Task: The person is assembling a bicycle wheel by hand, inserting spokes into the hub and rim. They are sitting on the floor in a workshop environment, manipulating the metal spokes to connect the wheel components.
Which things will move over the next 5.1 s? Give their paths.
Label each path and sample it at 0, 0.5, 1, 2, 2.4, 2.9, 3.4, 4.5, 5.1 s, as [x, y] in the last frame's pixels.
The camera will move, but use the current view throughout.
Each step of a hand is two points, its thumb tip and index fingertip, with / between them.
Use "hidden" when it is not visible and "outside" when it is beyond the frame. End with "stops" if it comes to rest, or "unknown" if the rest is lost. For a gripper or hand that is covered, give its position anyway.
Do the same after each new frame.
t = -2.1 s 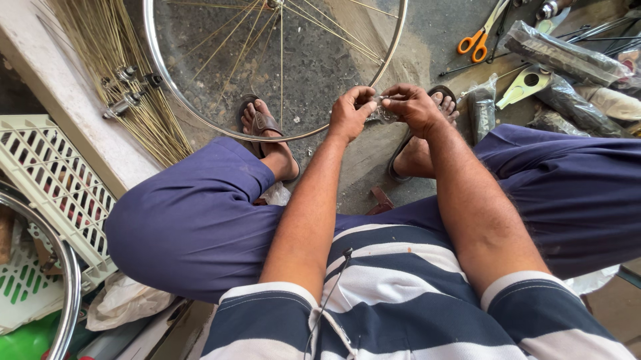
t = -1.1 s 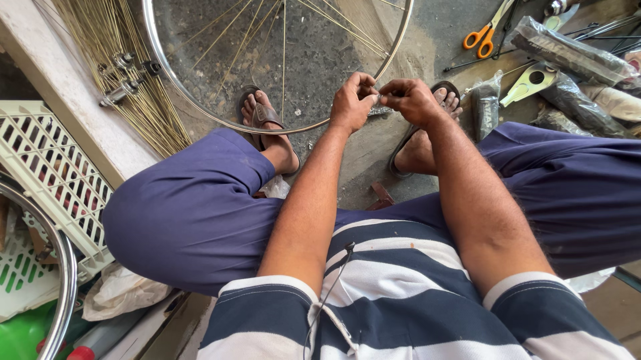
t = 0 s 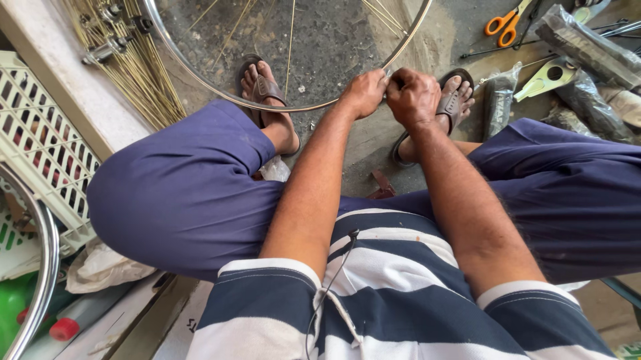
bicycle wheel with chrome rim and spokes: [288, 25] [275, 31] stops
left hand: [387, 78]/[382, 82] [344, 136]/[342, 139] [304, 131]/[302, 132] [291, 129]/[290, 134] [127, 75]/[70, 47] [124, 119]/[49, 45] [143, 109]/[67, 16] [390, 24]/[376, 11] [397, 34]/[396, 31]
right hand: [393, 78]/[393, 77] [380, 131]/[378, 127] [346, 130]/[345, 128] [330, 132]/[321, 127] [327, 126]/[323, 122] [308, 151]/[305, 148] [350, 127]/[342, 124] [388, 104]/[384, 106] [400, 80]/[396, 79]

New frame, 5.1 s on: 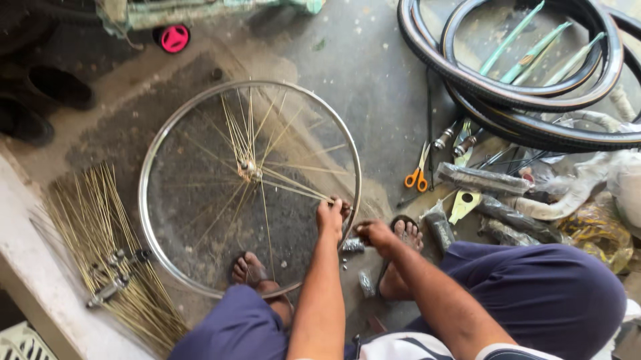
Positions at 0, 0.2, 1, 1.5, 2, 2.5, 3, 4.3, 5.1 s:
bicycle wheel with chrome rim and spokes: [250, 184] [248, 176] [245, 188] [237, 192] [239, 200] [239, 199] [236, 182] [242, 182] [247, 178]
left hand: [340, 200]/[338, 198] [337, 194]/[335, 198] [344, 196]/[348, 198] [350, 196]/[354, 202] [347, 200]/[351, 206] [348, 200]/[351, 208] [354, 198]/[351, 205] [340, 189]/[332, 195] [347, 197]/[342, 195]
right hand: [357, 227]/[354, 227] [353, 217]/[350, 217] [374, 202]/[374, 196] [366, 208]/[370, 200] [358, 212]/[364, 205] [359, 212]/[365, 208] [358, 208]/[357, 203] [347, 208]/[344, 194] [345, 212]/[352, 190]

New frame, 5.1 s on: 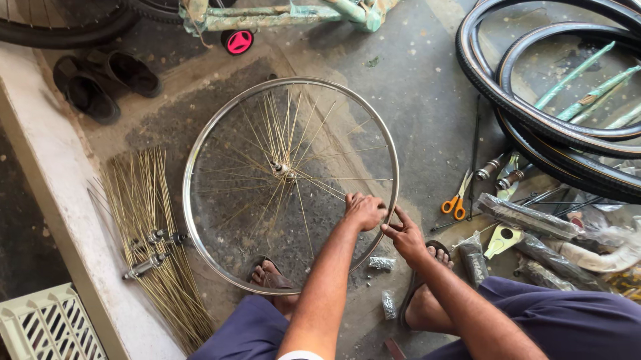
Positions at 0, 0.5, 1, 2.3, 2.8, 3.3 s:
bicycle wheel with chrome rim and spokes: [289, 180] [297, 176] [294, 180] [308, 179] [311, 182] [308, 191]
left hand: [386, 212]/[381, 210] [392, 217]/[392, 212] [388, 218]/[390, 214] [170, 143]/[166, 139] [167, 149]/[159, 141] [183, 168]/[170, 155]
right hand: [383, 227]/[393, 205] [388, 230]/[398, 208] [385, 237]/[391, 214] [403, 263]/[415, 255] [399, 265]/[411, 256] [394, 262]/[402, 257]

